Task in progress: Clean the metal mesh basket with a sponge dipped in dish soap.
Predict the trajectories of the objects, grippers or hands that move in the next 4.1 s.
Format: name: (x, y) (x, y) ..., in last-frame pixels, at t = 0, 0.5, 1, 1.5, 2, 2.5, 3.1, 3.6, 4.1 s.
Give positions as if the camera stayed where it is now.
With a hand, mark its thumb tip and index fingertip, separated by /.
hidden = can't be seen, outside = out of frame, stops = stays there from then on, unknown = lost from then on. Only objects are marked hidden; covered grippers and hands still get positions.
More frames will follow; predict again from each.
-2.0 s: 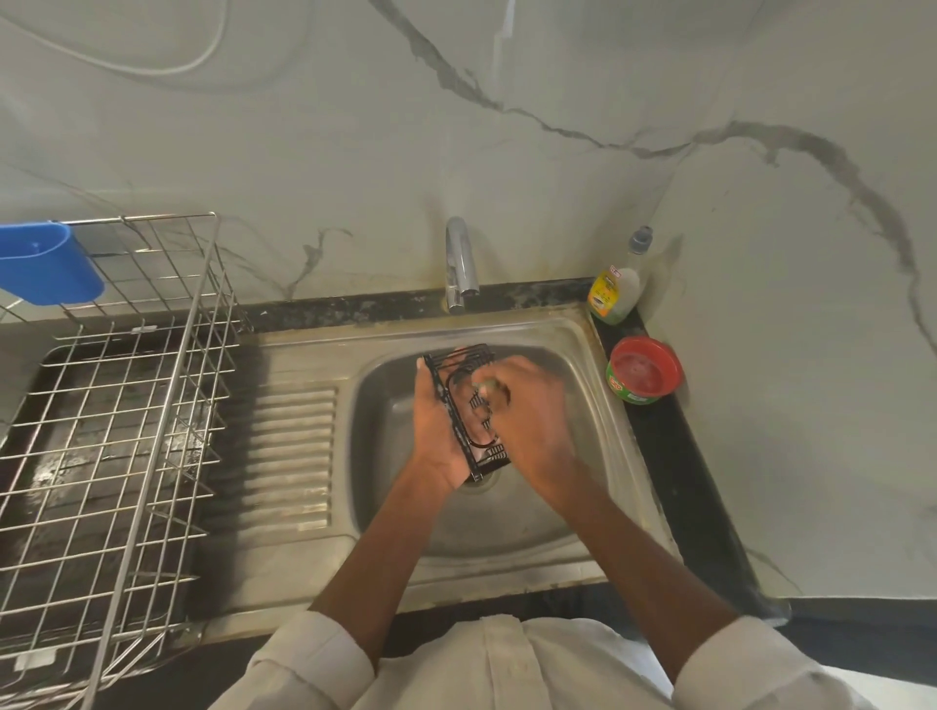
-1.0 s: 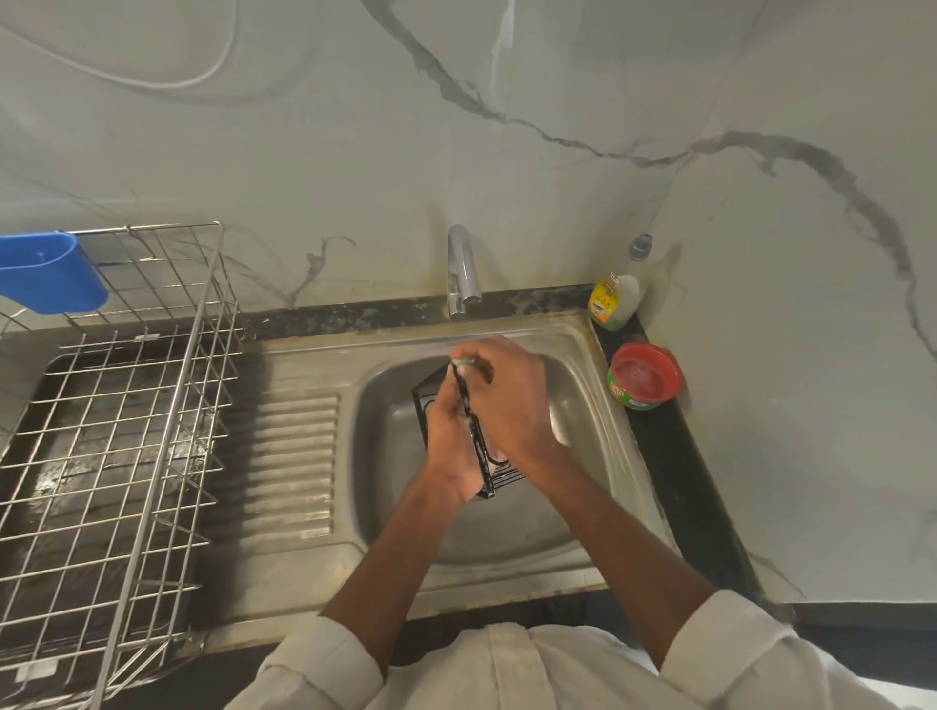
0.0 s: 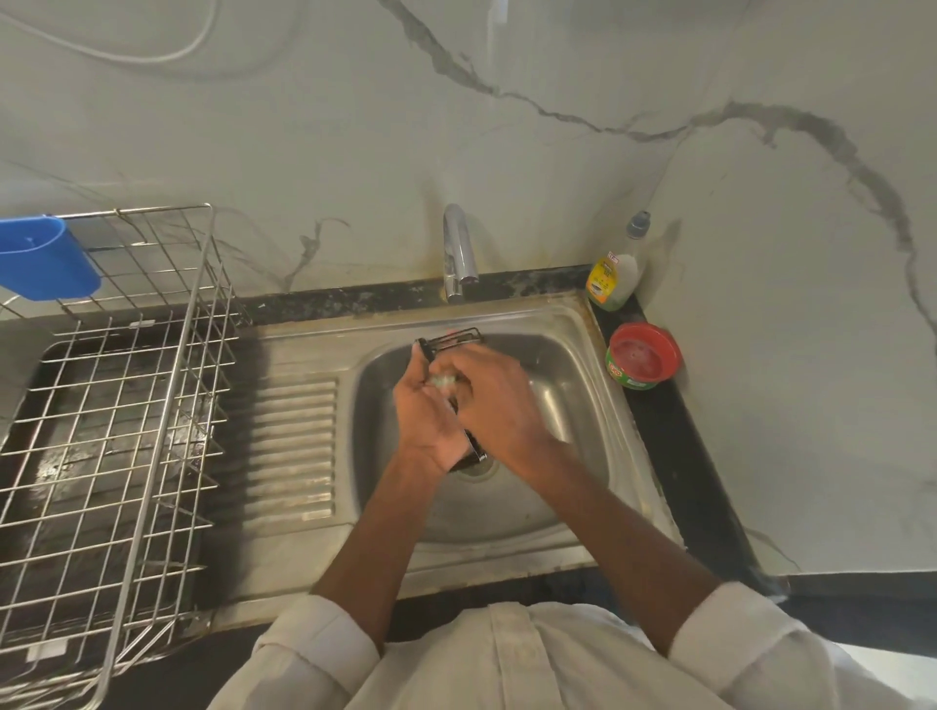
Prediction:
black wire mesh basket: (455, 398) (460, 392) (453, 400) (450, 396) (465, 390) (481, 399) (488, 407) (489, 414) (493, 416)
small green sponge: (445, 384) (493, 417) (467, 422) (487, 391) (509, 375) (490, 361) (506, 380) (520, 363) (502, 360)
left hand: (421, 347)/(470, 350) (392, 343)/(467, 341) (410, 355)/(462, 343) (393, 349)/(449, 340) (411, 352)/(470, 347) (442, 358)/(498, 366) (440, 358)/(507, 364) (442, 361)/(510, 367) (449, 358)/(506, 366)
right hand: (467, 404)/(443, 395) (515, 426)/(490, 399) (480, 411)/(459, 405) (498, 398)/(486, 376) (506, 387)/(496, 371) (500, 356)/(491, 349) (519, 372)/(508, 359) (522, 372)/(507, 344) (512, 346)/(497, 349)

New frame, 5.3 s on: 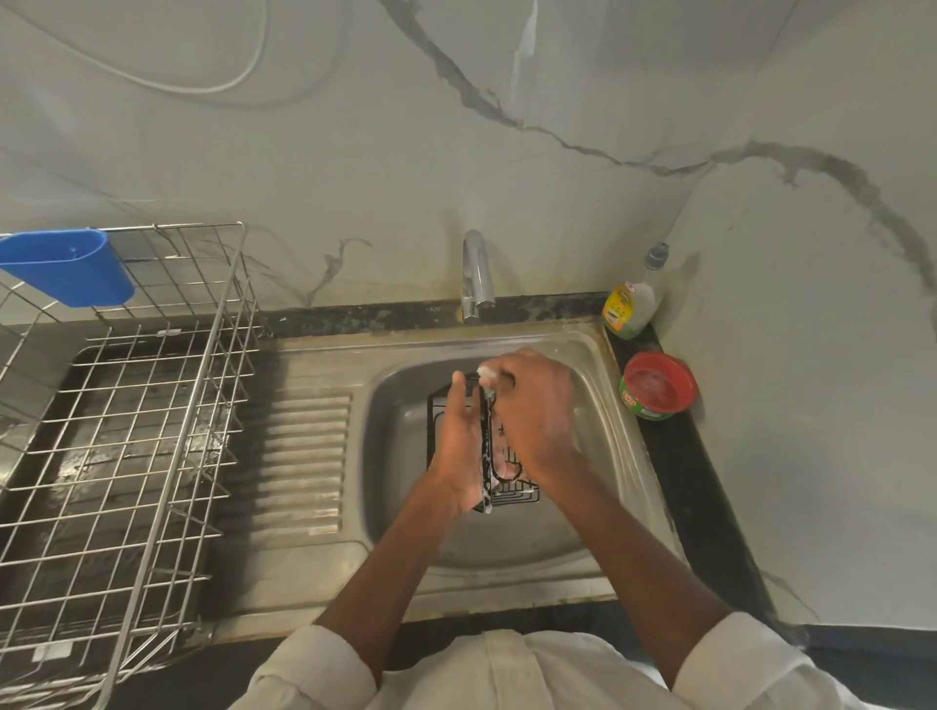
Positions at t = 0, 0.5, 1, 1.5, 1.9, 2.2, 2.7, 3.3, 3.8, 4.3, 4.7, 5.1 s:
black wire mesh basket: (489, 441) (492, 432) (485, 428) (491, 430) (493, 433) (489, 437) (498, 433) (485, 440) (477, 416) (483, 422) (464, 411) (477, 414)
small green sponge: (488, 375) (515, 375) (502, 369) (491, 368) (526, 413) (513, 412) (528, 400) (535, 424) (500, 424) (523, 386) (510, 429) (527, 439)
left hand: (462, 380)/(522, 402) (459, 373)/(505, 378) (473, 376)/(523, 380) (462, 374)/(520, 379) (445, 374)/(507, 377) (443, 371)/(487, 365) (439, 371)/(497, 369) (459, 387)/(489, 397) (461, 372)/(480, 366) (457, 365)/(491, 357) (407, 382)/(463, 372) (422, 381)/(456, 371)
right hand: (497, 379)/(483, 374) (515, 383)/(501, 365) (514, 372)/(496, 358) (504, 373)/(492, 359) (530, 413)/(513, 399) (524, 425)/(507, 406) (543, 422)/(523, 403) (547, 429)/(531, 409) (521, 426)/(497, 400) (516, 399)/(499, 388) (526, 433)/(506, 416) (533, 442)/(514, 426)

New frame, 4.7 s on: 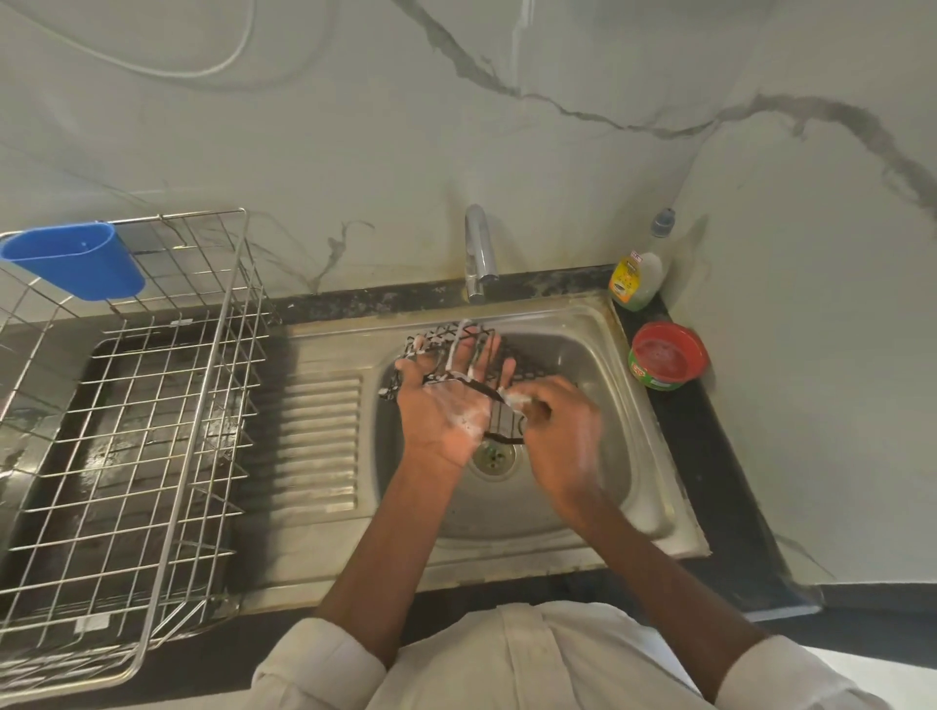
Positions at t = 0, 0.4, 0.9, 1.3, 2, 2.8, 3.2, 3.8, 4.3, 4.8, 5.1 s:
black wire mesh basket: (471, 384) (484, 387) (488, 402) (482, 402) (478, 402) (463, 397) (491, 404) (491, 388) (493, 399) (507, 399) (508, 403)
small green sponge: (517, 400) (535, 410) (488, 370) (511, 366) (484, 404) (484, 430) (480, 382) (487, 408) (496, 384) (501, 414) (562, 424)
left hand: (413, 358)/(468, 344) (429, 356)/(462, 346) (424, 347)/(464, 367) (398, 347)/(453, 360) (392, 368)/(456, 359) (377, 379)/(409, 361) (415, 378)/(452, 364) (410, 369)/(454, 352) (404, 387)/(442, 364) (421, 399)/(452, 372) (432, 406)/(457, 380)
right hand: (533, 403)/(513, 387) (540, 412)/(521, 397) (516, 369)/(491, 354) (532, 375)/(510, 364) (514, 412)/(480, 395) (521, 443)/(500, 415) (509, 375)/(486, 363) (510, 398)/(493, 388) (517, 397)/(497, 379) (536, 424)/(514, 411) (576, 430)/(562, 417)

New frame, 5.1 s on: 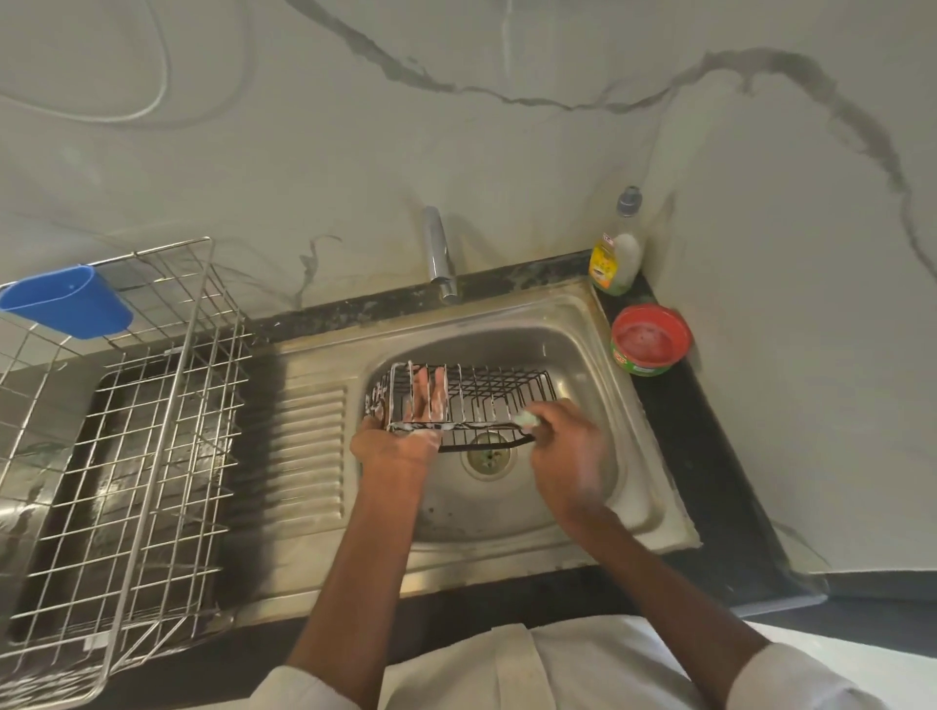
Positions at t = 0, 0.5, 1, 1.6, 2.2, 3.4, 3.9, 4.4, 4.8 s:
black wire mesh basket: (468, 404) (474, 397) (478, 411) (471, 413) (471, 428) (466, 433) (462, 427) (459, 432) (463, 441)
small green sponge: (527, 420) (508, 417) (493, 355) (516, 380) (520, 367) (475, 378) (463, 423) (446, 402) (452, 408)
left hand: (392, 414)/(412, 386) (392, 393)/(429, 376) (396, 352)/(460, 357) (451, 347)/(462, 335) (389, 373)/(454, 359) (407, 369)/(470, 363) (404, 366)/(465, 362) (409, 366)/(460, 366) (419, 375)/(474, 379)
right hand: (542, 426)/(526, 413) (522, 414)/(503, 402) (503, 367)/(491, 353) (517, 380)/(512, 363) (524, 373)/(521, 357) (483, 388)/(469, 372) (478, 428)/(458, 421) (456, 406)/(436, 387) (463, 401)/(442, 394)

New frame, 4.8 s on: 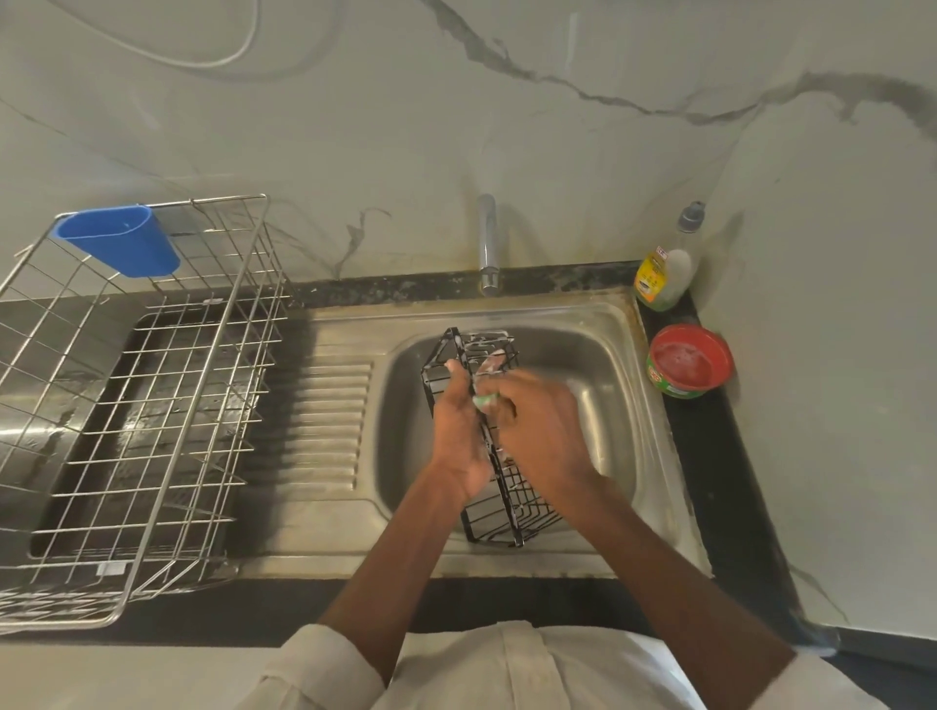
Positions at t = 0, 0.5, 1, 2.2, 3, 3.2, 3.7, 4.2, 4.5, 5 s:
black wire mesh basket: (490, 436) (473, 419) (474, 414) (465, 412) (466, 408) (458, 398) (458, 408) (463, 386) (458, 392) (455, 394)
small green sponge: (486, 401) (486, 409) (484, 370) (502, 482) (503, 393) (484, 444) (501, 412) (511, 432) (522, 428) (459, 401)
left hand: (457, 363)/(510, 376) (433, 349)/(487, 354) (442, 352)/(497, 357) (422, 350)/(471, 344) (424, 353)/(471, 343) (411, 346)/(462, 335) (409, 349)/(458, 333) (411, 337)/(463, 323) (397, 347)/(451, 334) (419, 338)/(475, 336)
right hand: (498, 397)/(478, 386) (494, 423)/(483, 409) (493, 369)/(483, 361) (524, 480)/(498, 479) (503, 399)/(491, 396) (495, 449)/(477, 444) (523, 414)/(505, 399) (533, 434)/(514, 423) (533, 429)/(522, 424) (476, 409)/(456, 404)

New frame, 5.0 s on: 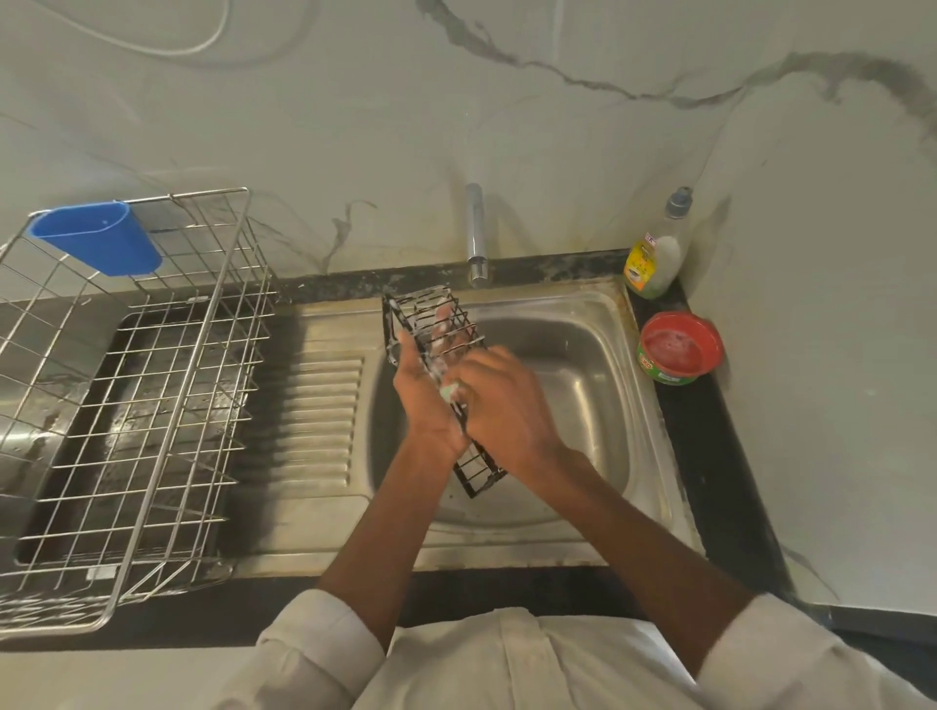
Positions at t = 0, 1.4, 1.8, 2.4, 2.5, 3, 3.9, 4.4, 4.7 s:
black wire mesh basket: (447, 386) (470, 390) (473, 391) (484, 402) (483, 398) (486, 405) (491, 417) (504, 425) (512, 427)
small green sponge: (451, 392) (492, 384) (491, 407) (490, 405) (480, 392) (506, 377) (516, 393) (549, 413) (519, 368)
left hand: (408, 331)/(465, 327) (430, 358)/(509, 374) (424, 353)/(505, 370) (442, 348)/(517, 382) (440, 348)/(518, 379) (431, 348)/(520, 370) (430, 344)/(514, 370) (423, 342)/(515, 370) (434, 334)/(523, 366)
right hand: (468, 400)/(447, 396) (502, 377)/(490, 375) (520, 403)/(499, 394) (505, 408)/(490, 400) (495, 400)/(484, 393) (525, 376)/(508, 372) (531, 395)/(513, 383) (555, 415)/(544, 407) (532, 373)/(516, 369)

